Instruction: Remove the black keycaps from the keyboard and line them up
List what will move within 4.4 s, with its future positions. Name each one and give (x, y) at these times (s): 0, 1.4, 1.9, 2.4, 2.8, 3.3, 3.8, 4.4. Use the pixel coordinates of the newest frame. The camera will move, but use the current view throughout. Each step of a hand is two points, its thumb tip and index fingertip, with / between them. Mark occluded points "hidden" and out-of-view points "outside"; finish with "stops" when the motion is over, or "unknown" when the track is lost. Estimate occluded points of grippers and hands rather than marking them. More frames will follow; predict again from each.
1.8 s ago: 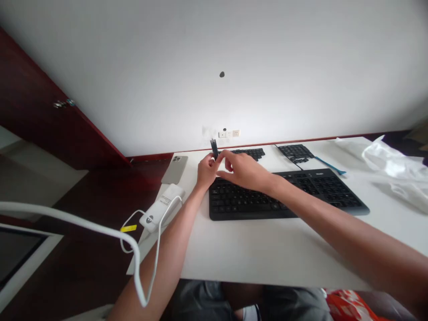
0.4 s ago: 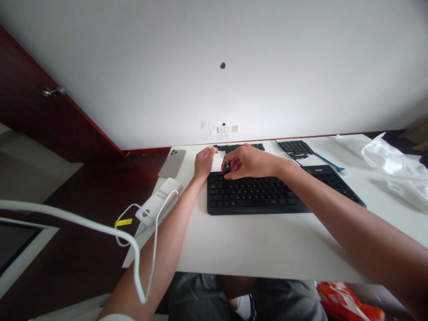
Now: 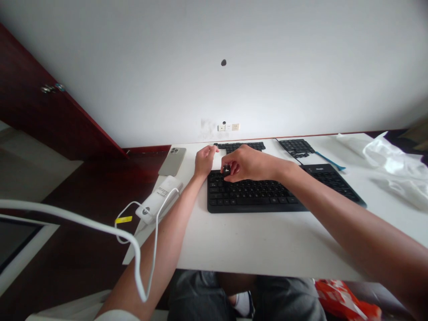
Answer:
black keycap puller: (227, 169) (221, 170) (220, 167) (215, 167) (214, 170) (222, 174) (222, 176) (226, 175)
right hand: (228, 179)/(226, 177) (221, 180)/(220, 177) (221, 177)/(220, 175) (214, 178)/(217, 175) (215, 180)/(215, 178) (223, 185)/(221, 183) (224, 186)/(223, 184) (227, 185)/(227, 183)

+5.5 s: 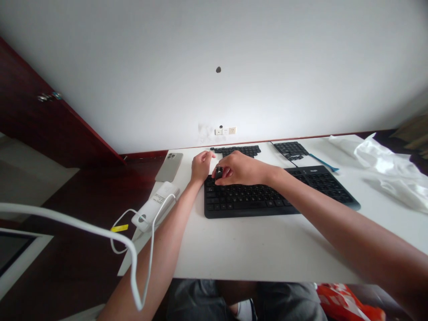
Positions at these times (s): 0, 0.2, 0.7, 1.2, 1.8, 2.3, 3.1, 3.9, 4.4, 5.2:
black keycap puller: (219, 173) (227, 159) (241, 142) (247, 157) stops
black keycap: hidden hidden hidden hidden (215, 152) (215, 157) (207, 178) (209, 179) stops
left hand: (211, 153)/(215, 159) (209, 154)/(211, 159) (206, 160)/(207, 157) (215, 156)/(215, 149) (216, 157)/(216, 150) (217, 161)/(217, 158) (215, 185)/(213, 184) stops
right hand: (219, 182)/(219, 181) (226, 164)/(229, 164) (237, 144)/(241, 148) (244, 155)/(244, 159) stops

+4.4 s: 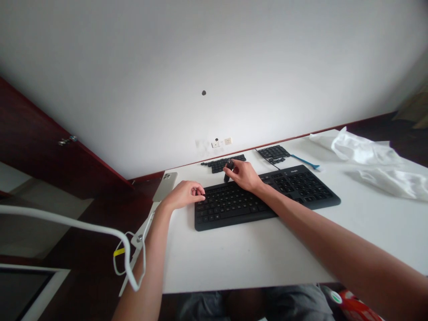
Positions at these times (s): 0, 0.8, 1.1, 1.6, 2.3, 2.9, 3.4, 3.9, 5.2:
black keycap puller: (229, 169) (229, 170) (229, 170) (229, 170) (227, 171) (233, 168) (221, 170) (192, 176) (196, 180)
left hand: (205, 198)/(204, 197) (204, 198)/(203, 198) (204, 197)/(203, 198) (205, 199)/(204, 197) (204, 195)/(203, 195) (201, 173)/(201, 181) (200, 172)/(202, 179) (199, 171)/(201, 178) (197, 171)/(194, 181)
right hand: (225, 168)/(228, 172) (224, 168)/(228, 172) (225, 169)/(228, 172) (225, 168)/(228, 172) (224, 170)/(225, 172) (227, 163)/(231, 169) (212, 168)/(216, 164) (181, 169)/(186, 169) (183, 180)/(198, 189)

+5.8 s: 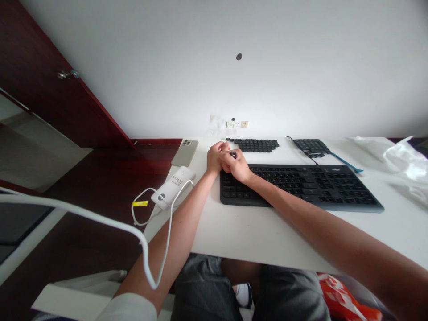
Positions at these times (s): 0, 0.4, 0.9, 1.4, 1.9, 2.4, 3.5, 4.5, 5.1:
black keycap puller: (233, 155) (235, 153) (270, 148) (291, 150) (292, 151) (293, 151) (292, 150) (293, 145) (293, 145)
black keycap: hidden hidden hidden hidden hidden (236, 142) (231, 150) (233, 164) (233, 164)
left hand: (229, 144)/(224, 154) (228, 144)/(223, 154) (228, 145)/(229, 153) (231, 147)/(229, 155) (232, 145)/(235, 141) (230, 149)/(237, 142) (233, 154)/(233, 151) (240, 173)/(238, 171) (240, 173)/(238, 171)
right hand: (220, 153)/(230, 168) (221, 152)/(231, 166) (262, 131)/(272, 143) (283, 136)/(288, 147) (285, 136)/(290, 147) (285, 135)/(289, 147) (284, 136)/(289, 148) stops

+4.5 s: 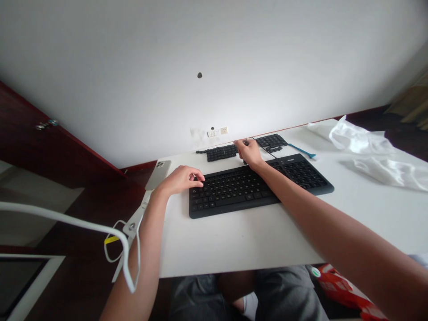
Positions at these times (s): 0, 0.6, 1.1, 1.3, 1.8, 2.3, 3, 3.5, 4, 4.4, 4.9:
black keycap puller: (245, 148) (245, 148) (245, 148) (245, 148) (245, 148) (244, 148) (245, 148) (245, 150) (240, 149) (201, 166) (194, 168)
left hand: (203, 185)/(203, 183) (204, 185)/(204, 183) (203, 185)/(204, 184) (203, 184)/(204, 183) (203, 184)/(204, 183) (204, 186)/(204, 185) (205, 186)/(206, 180) (199, 160)/(198, 165) (194, 157)/(190, 170) (191, 155)/(194, 170) (191, 155)/(196, 170)
right hand: (235, 142)/(243, 151) (235, 143)/(242, 151) (235, 143)/(243, 151) (235, 143)/(243, 150) (235, 143)/(243, 150) (234, 143)/(243, 150) (235, 143)/(243, 151) (234, 143)/(240, 152) (229, 145)/(237, 154) (191, 146)/(208, 155) (181, 165)/(196, 175)

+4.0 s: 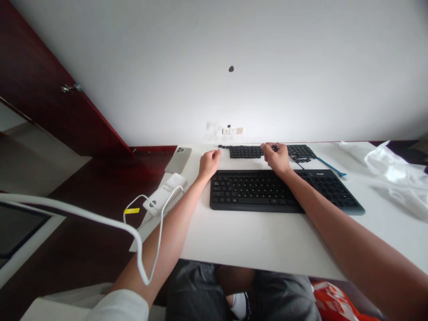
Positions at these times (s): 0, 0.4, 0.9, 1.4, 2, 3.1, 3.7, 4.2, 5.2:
black keycap puller: (274, 151) (237, 160) (228, 160) (238, 148) (239, 151) (228, 162) (228, 162) (262, 152) (280, 153)
left hand: (220, 150)/(214, 161) (218, 147)/(217, 163) (218, 147)/(219, 163) (218, 147)/(218, 162) (218, 146)/(217, 162) (220, 147)/(218, 163) (220, 148)/(218, 163) (220, 148)/(217, 163) (224, 159)/(231, 154)
right hand: (262, 144)/(268, 156) (232, 138)/(246, 150) (215, 155)/(229, 168) (217, 148)/(233, 160) (223, 146)/(236, 157) (214, 158)/(224, 172) (214, 159)/(224, 173) (251, 145)/(257, 160) (269, 146)/(275, 158)

